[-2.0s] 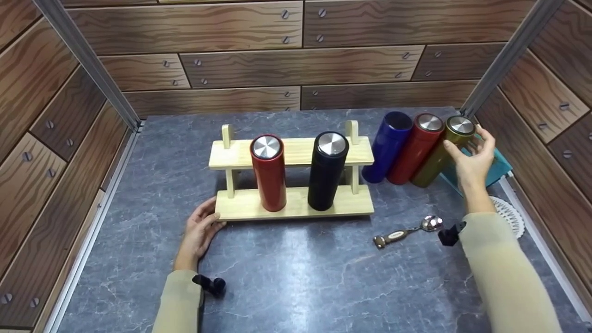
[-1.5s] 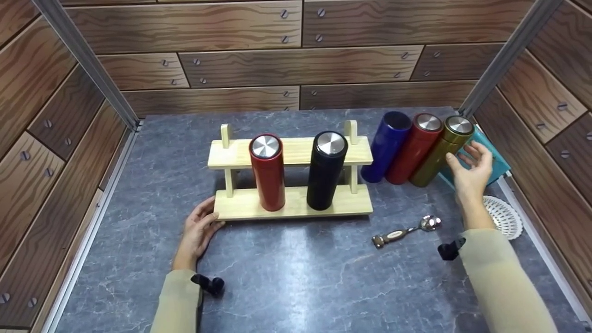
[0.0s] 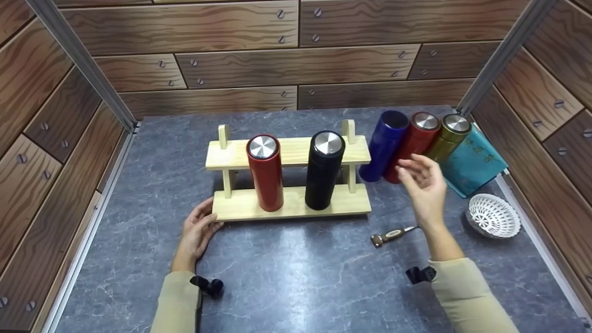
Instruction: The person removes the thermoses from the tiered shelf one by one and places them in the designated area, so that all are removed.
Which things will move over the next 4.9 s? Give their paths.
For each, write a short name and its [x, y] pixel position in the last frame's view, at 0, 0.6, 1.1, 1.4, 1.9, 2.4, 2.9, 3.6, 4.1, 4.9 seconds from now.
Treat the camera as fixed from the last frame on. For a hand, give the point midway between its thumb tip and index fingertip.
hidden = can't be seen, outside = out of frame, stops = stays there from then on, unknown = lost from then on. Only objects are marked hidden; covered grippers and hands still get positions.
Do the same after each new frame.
black thermos with steel lid: [323, 172] [323, 172] [323, 172] [323, 172] [323, 171] [328, 175] [348, 180] [380, 184] [401, 177] [393, 173]
right hand: [411, 168] [375, 171] [353, 168] [344, 166] [336, 166] [340, 169] [361, 173] [394, 178] [416, 171] [408, 168]

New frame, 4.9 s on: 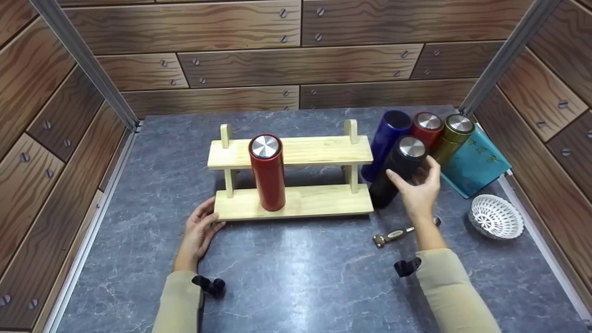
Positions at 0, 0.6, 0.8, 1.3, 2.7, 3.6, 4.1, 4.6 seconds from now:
right hand: [411, 168] [410, 171] [412, 172] [420, 181] [374, 186] [319, 165] [290, 166] [279, 165]

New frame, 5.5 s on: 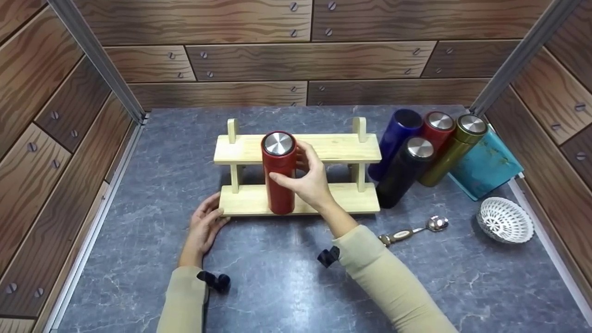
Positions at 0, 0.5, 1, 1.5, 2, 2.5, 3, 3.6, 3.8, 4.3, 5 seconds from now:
red thermos with steel lid: [279, 173] [294, 177] [311, 178] [326, 183] [351, 186] [377, 188] [406, 193] [432, 195] [437, 191] [439, 181] [436, 175]
right hand: [290, 163] [304, 164] [322, 165] [338, 174] [364, 178] [393, 180] [424, 184] [452, 185] [456, 181] [457, 172] [454, 165]

